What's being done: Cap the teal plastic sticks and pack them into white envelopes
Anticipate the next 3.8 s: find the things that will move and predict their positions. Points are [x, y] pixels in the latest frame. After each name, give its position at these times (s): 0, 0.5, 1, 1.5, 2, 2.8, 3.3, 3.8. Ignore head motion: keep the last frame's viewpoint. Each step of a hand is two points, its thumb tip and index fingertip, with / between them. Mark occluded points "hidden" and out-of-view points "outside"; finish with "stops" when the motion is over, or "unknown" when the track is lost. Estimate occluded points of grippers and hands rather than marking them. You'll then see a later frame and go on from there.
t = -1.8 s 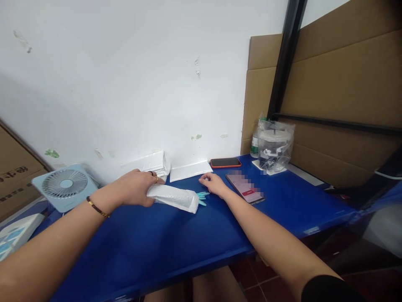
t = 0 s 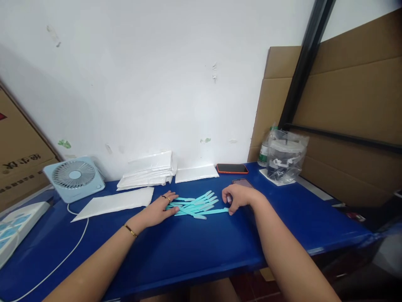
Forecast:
bunch of teal plastic sticks: [196, 206] [194, 208] [189, 213] stops
teal plastic stick: hidden hidden hidden hidden [190, 199] [180, 191] [180, 191] [185, 193]
teal plastic stick: hidden hidden hidden hidden hidden [188, 203] [183, 196] [185, 196]
left hand: [178, 209]/[180, 197] [176, 203]/[177, 194] [161, 193]/[165, 189] [169, 188]/[176, 187] [182, 201]/[182, 200] [182, 204]/[181, 203] [179, 197]/[178, 192] [181, 197]/[183, 193]
right hand: [231, 215]/[224, 203] [215, 208]/[208, 184] [212, 177]/[204, 179] [208, 179]/[200, 182] [200, 198]/[200, 198] [197, 203]/[199, 199] [206, 193]/[207, 190] [203, 193]/[203, 191]

